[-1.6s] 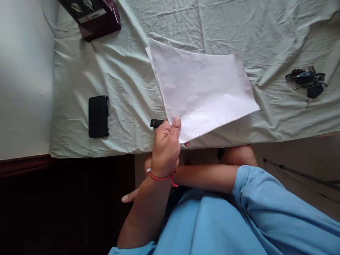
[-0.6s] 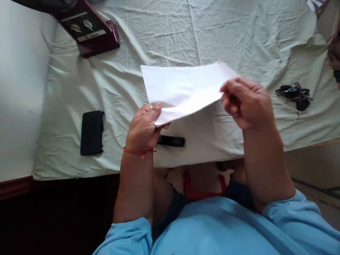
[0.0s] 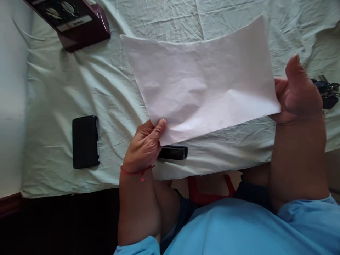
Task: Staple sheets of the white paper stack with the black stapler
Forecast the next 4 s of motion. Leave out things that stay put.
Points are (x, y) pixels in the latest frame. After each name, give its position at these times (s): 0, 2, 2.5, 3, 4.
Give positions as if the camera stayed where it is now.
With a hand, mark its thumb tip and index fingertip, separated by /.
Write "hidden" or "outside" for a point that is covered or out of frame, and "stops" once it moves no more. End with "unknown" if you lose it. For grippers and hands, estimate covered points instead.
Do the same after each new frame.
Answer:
white paper stack: (205, 85) (230, 73) (237, 61) (237, 55) (241, 55)
left hand: (174, 117)/(171, 120) (178, 110)/(166, 119) (179, 109)/(164, 117) (188, 113)/(177, 108) (185, 109)/(169, 119)
right hand: (283, 63)/(259, 93) (260, 80)/(262, 79) (268, 75)/(272, 70) (270, 75)/(277, 75) (274, 76)/(279, 75)

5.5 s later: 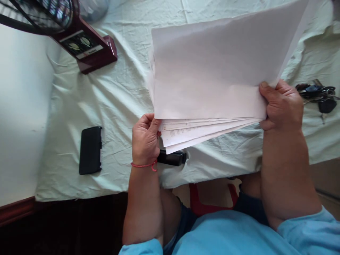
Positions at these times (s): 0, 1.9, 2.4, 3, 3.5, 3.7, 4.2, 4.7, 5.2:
white paper stack: (220, 74) (198, 106) (202, 110) (207, 105) (210, 97) (207, 98) (214, 94) (221, 84) (225, 83)
left hand: (162, 112)/(157, 120) (145, 114)/(140, 113) (162, 121)/(153, 120) (161, 122)/(155, 122) (163, 124)/(157, 122) (159, 117)/(157, 117) (164, 122)/(159, 129) (171, 126)/(164, 127) (165, 131)/(162, 129)
right hand: (255, 84)/(259, 82) (236, 105)/(247, 97) (224, 116)/(234, 108) (228, 114)/(240, 100) (227, 115)/(232, 108) (227, 112)/(233, 110) (233, 110)/(239, 108) (241, 106)/(246, 98) (241, 105)/(248, 99)

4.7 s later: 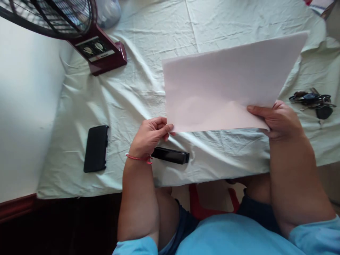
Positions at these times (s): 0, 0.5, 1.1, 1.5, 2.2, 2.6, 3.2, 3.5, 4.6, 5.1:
white paper stack: (226, 89) (229, 88) (221, 91) (218, 98) (214, 103) (213, 104) (214, 105) (214, 105) (211, 98) (223, 90)
black stapler: (170, 155) (170, 155) (168, 149) (164, 144) (157, 142) (157, 143) (155, 143) (157, 144) (161, 170) (161, 170)
left hand: (176, 126)/(170, 127) (171, 131)/(168, 130) (165, 153)/(168, 146) (164, 149)/(165, 142) (161, 144)/(159, 137) (161, 142)/(161, 138) (162, 143)/(161, 141) (163, 143)/(162, 143) (172, 125)/(163, 128) (160, 180)/(168, 159)
right hand: (243, 109)/(248, 102) (244, 109)/(250, 103) (241, 109)/(245, 104) (237, 111)/(242, 107) (234, 114)/(239, 111) (234, 115)/(239, 113) (235, 116)/(240, 113) (234, 116)/(240, 113) (233, 107)/(238, 107) (241, 103)/(246, 103)

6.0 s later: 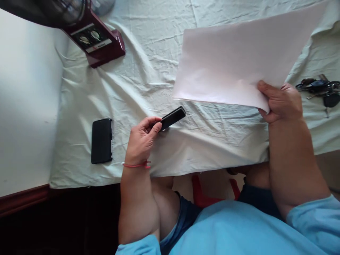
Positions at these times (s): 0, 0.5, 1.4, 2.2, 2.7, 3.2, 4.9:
white paper stack: (236, 62) (229, 74) (235, 65) (209, 90) (217, 79) (222, 73) (221, 84)
black stapler: (170, 119) (165, 156) (168, 129) (171, 130) stops
left hand: (165, 122)/(162, 121) (159, 156)/(160, 155) (162, 126)/(160, 127) (170, 106)/(158, 124) (162, 102)/(157, 119) (167, 106)/(160, 121) (163, 121)/(153, 113)
right hand: (252, 84)/(261, 82) (245, 89)/(252, 88) (250, 84)/(259, 82) (239, 91)/(244, 95) (244, 85)/(248, 88) (246, 84)/(249, 86) (251, 107)/(260, 95)

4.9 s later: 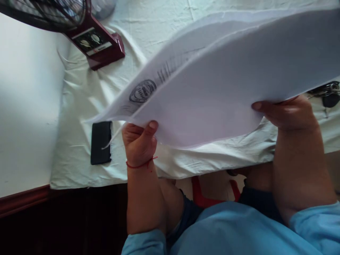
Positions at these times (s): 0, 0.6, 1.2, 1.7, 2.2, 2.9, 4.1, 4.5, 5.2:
white paper stack: (218, 85) (214, 100) (211, 113) (216, 103) (213, 99) (228, 81) (226, 91) (226, 91) (230, 86)

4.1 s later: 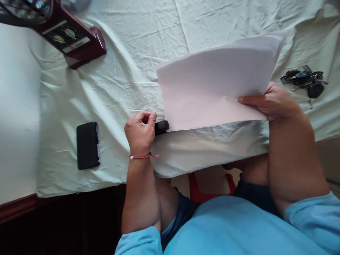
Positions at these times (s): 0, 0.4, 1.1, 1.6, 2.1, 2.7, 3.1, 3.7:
white paper stack: (215, 86) (215, 86) (218, 81) (198, 85) (200, 68) (207, 58) stops
left hand: (154, 113)/(153, 118) (155, 115)/(158, 121) (142, 112)/(143, 117) (150, 110)/(149, 119) (145, 106)/(144, 123) (152, 107)/(149, 119) (158, 111)/(150, 124) (145, 108)/(147, 123)
right hand: (236, 102)/(239, 95) (235, 101)/(238, 94) (240, 98)/(245, 87) (228, 94)/(233, 90) (234, 83)/(240, 79) (235, 79)/(242, 76) (239, 77)/(247, 77) (241, 80)/(246, 71)

